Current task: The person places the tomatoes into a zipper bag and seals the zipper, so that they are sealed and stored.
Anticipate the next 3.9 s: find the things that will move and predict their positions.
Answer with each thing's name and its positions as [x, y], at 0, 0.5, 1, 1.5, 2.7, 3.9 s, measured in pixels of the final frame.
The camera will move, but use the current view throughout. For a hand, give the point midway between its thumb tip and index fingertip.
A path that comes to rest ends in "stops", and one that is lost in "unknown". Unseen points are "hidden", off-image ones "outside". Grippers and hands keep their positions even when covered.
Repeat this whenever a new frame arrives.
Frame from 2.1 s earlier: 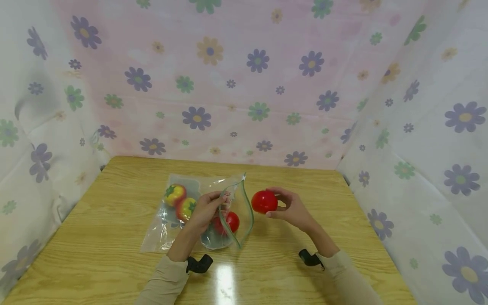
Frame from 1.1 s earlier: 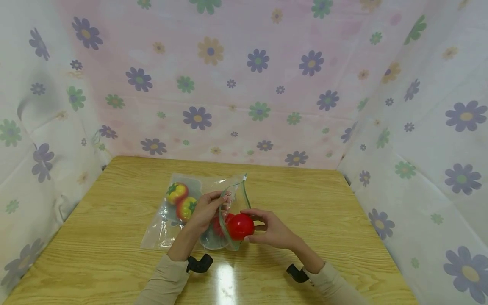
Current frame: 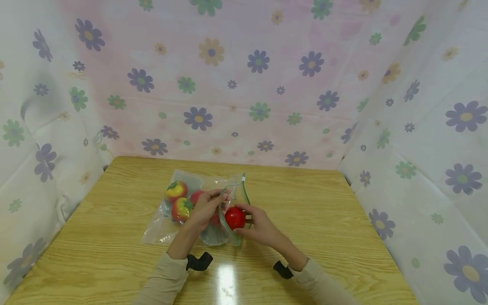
clear zipper bag with green seal: [200, 211] [199, 210] [198, 210] [199, 210] [208, 220] [236, 213]
red tomato: [235, 218] [234, 213] [231, 215] [231, 219] [226, 241] [236, 231]
left hand: [233, 195] [232, 194] [232, 194] [232, 194] [240, 209] [226, 210]
right hand: [237, 219] [235, 213] [232, 216] [232, 214] [258, 201] [271, 186]

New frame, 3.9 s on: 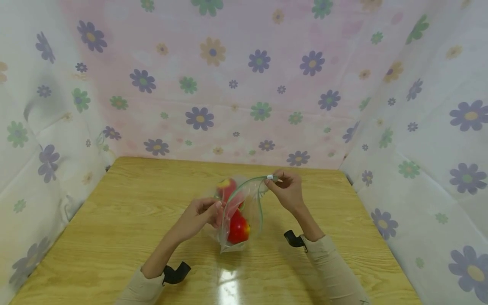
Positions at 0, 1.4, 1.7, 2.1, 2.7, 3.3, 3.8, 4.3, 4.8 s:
clear zipper bag with green seal: [238, 212] [243, 195] [238, 188] [236, 182] [234, 189] stops
red tomato: [238, 230] [245, 194] hidden hidden hidden hidden hidden hidden hidden
left hand: [228, 209] [220, 208] [205, 193] [197, 174] [193, 154] [192, 155] [190, 157] stops
right hand: [273, 184] [283, 169] [286, 167] [288, 164] [292, 160] stops

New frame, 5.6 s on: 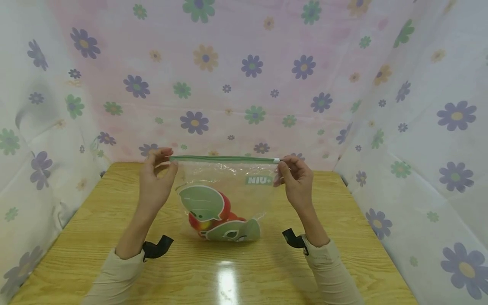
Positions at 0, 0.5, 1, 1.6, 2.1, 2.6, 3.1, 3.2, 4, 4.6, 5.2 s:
left hand: [179, 156] [228, 156] [257, 162] [265, 163] [268, 164] [266, 165] [264, 165] [262, 165] [254, 164] [246, 164] [242, 164]
right hand: [284, 164] [280, 163] [276, 163] [273, 163] [273, 164] stops

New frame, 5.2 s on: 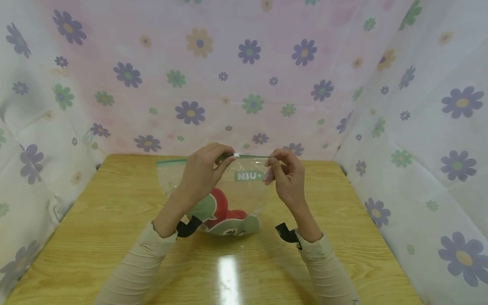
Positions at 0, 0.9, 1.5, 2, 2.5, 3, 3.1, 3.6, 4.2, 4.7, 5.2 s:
left hand: [240, 157] [224, 154] [212, 154] [207, 156] [196, 158] [190, 161] [189, 162] [185, 162] [170, 153] [175, 155] [183, 149]
right hand: [275, 159] [277, 159] [278, 159] [277, 160] [278, 160] [279, 161] [279, 161] [279, 160] [282, 160] [286, 162] [293, 159]

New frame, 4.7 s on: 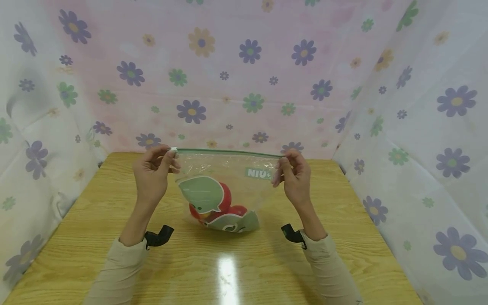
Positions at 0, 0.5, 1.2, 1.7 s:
left hand: [177, 152] [186, 146] [198, 156] [199, 154]

